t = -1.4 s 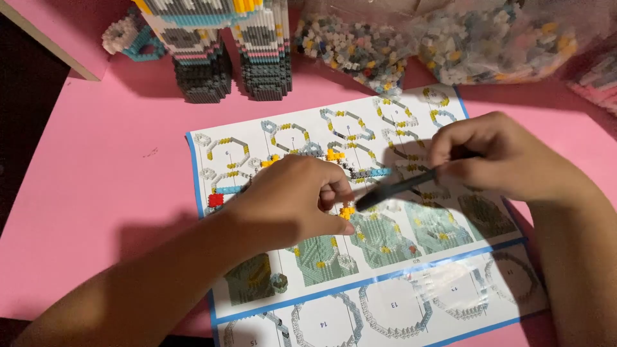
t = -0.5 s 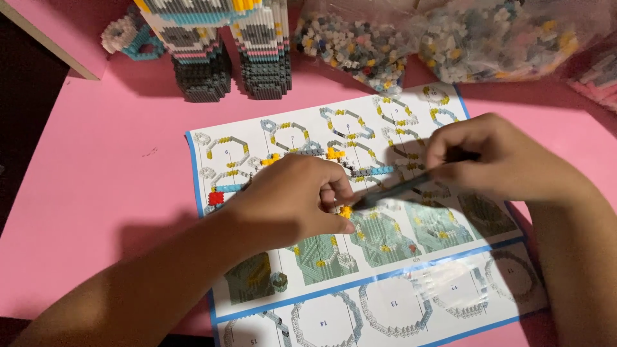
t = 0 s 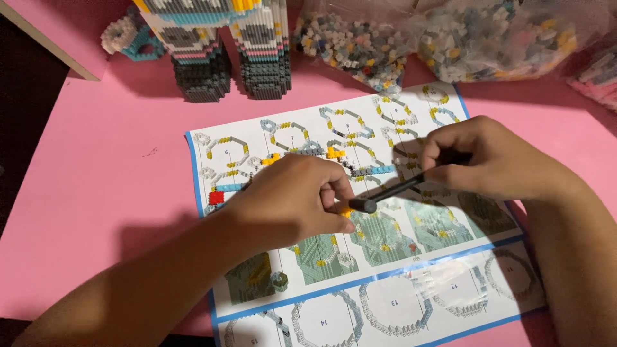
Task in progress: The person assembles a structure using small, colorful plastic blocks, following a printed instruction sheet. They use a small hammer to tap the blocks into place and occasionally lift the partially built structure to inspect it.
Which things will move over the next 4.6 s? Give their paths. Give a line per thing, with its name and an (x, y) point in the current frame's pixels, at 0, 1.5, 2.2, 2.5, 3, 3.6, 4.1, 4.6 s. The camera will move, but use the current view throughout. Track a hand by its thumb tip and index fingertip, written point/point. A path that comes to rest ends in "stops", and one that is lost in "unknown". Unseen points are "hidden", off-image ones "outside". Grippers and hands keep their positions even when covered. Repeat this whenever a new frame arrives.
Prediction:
small black hammer: (405, 185) (411, 179) (407, 179) (391, 185) (395, 182) (435, 149) (389, 183) (437, 142)
ring-shaped multicolored block assembly: (334, 166) (312, 244) (312, 244) (311, 245) (312, 245) (331, 216) stops
left hand: (353, 232)/(345, 214) (343, 240)/(340, 205) (344, 239)/(339, 205) (344, 240)/(339, 205) (344, 241)/(338, 187) (339, 240)/(329, 206) (343, 246)/(332, 195) (349, 249)/(327, 209)
right hand: (428, 175)/(439, 183) (436, 170)/(434, 178) (434, 171)/(436, 177) (414, 178)/(417, 184) (423, 174)/(424, 180) (461, 139)/(461, 151) (413, 179)/(418, 185) (462, 130)/(461, 147)

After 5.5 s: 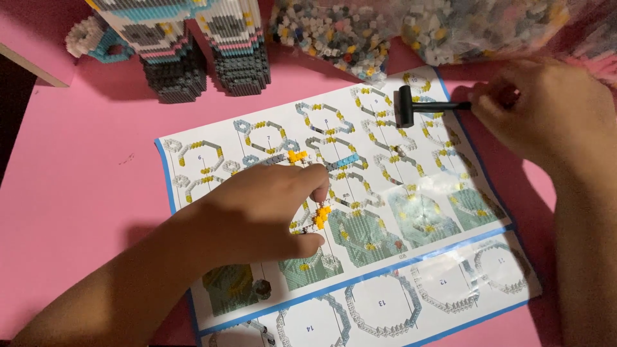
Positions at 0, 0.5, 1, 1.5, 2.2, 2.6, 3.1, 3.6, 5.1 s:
ring-shaped multicolored block assembly: (314, 210) (321, 214) (324, 218) (332, 211) stops
tiny white block: (396, 149) hidden hidden hidden hidden (348, 205) stops
left hand: (313, 242)/(311, 207) (318, 250)/(319, 207) (311, 257)/(334, 213) (328, 253)/(346, 209) (331, 258)/(326, 218) (334, 261)/(329, 221) stops
right hand: (484, 90)/(503, 103) (414, 184)/(425, 154) (394, 173)/(379, 155) (401, 194)/(389, 185) (383, 201)/(374, 192) (363, 210)/(355, 205) (358, 211)/(352, 206) (357, 211)/(364, 218) (362, 209)/(360, 211)

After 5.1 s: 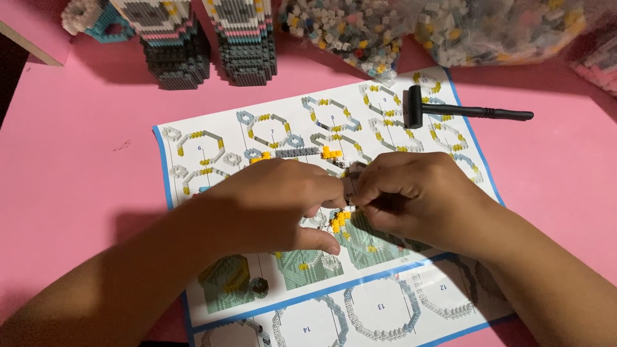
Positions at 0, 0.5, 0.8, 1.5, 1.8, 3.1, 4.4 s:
small black hammer: (464, 111) (464, 111) (464, 111) (464, 111) (464, 111) (401, 172) (411, 167)
ring-shaped multicolored block assembly: (335, 210) (336, 210) (336, 210) (331, 198) (328, 193) (323, 185) (323, 187)
left hand: (334, 253)/(330, 214) (334, 253)/(332, 212) (333, 254)/(330, 215) (334, 252)/(353, 180) (331, 226)/(349, 176) (333, 209)/(339, 178) (334, 210)/(333, 178)
right hand: (364, 206)/(362, 208) (359, 209)/(362, 210) (357, 207)/(360, 210) (431, 152)/(427, 133) (504, 127)/(504, 94) (468, 176)/(456, 174) (473, 166)/(463, 167)

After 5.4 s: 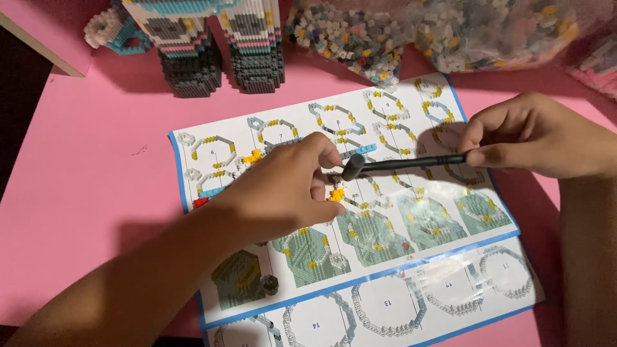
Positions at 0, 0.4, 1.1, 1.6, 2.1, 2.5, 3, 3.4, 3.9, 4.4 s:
small black hammer: (407, 164) (407, 162) (455, 116) (457, 103) (450, 110) (453, 109) (451, 109) (457, 107) stops
ring-shaped multicolored block assembly: (331, 188) (331, 189) (334, 195) (331, 190) (303, 190) (290, 211) (339, 223) (338, 221) (367, 209) (378, 190)
left hand: (342, 212)/(337, 170) (344, 215)/(336, 171) (343, 177)/(341, 169) (341, 160)/(342, 174) (317, 148)/(323, 134) (307, 166)/(327, 141) (307, 177)/(310, 133) (305, 175)/(290, 171) (345, 162)/(340, 122) (320, 118)/(348, 99)
right hand: (468, 161)/(464, 167) (468, 161)/(468, 168) (515, 127)/(512, 128) (516, 116)/(512, 117) (499, 104)/(500, 98) (497, 98)/(494, 89) (497, 95)/(493, 88) (526, 61)/(538, 71) (392, 192)/(397, 174) (426, 167)/(421, 143)

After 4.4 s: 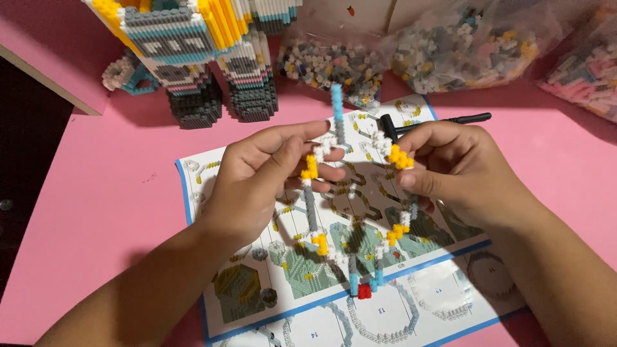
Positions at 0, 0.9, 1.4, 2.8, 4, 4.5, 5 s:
ring-shaped multicolored block assembly: (359, 202) (384, 189) (369, 206) (337, 224) (296, 188) (298, 91) outside
left hand: (301, 142)/(327, 124) (252, 112)/(346, 142) (331, 181)/(345, 164) (342, 263)/(377, 214) (404, 345)/(408, 314) unknown
right hand: (402, 180)/(396, 159) (451, 184)/(441, 180) (431, 190)/(418, 195) (428, 146)/(427, 121) (369, 224)/(357, 172) (416, 111)/(401, 78) outside

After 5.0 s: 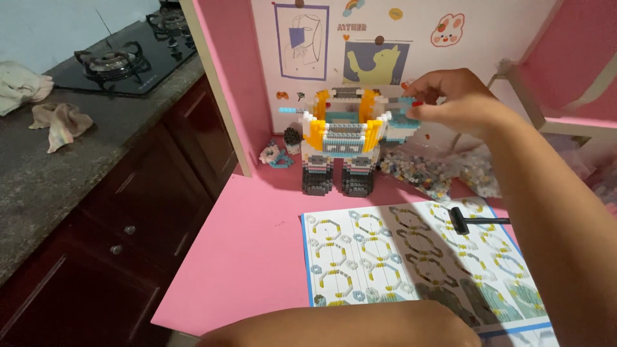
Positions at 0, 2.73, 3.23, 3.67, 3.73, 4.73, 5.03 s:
ring-shaped multicolored block assembly: (347, 108) (337, 129) (337, 129) hidden hidden hidden hidden
right hand: (411, 114)/(408, 98) (454, 137)/(487, 167) (512, 312)/(485, 316) (506, 281)/(500, 299) (505, 280)/(505, 299) (502, 273)/(507, 298) (501, 273)/(514, 299)

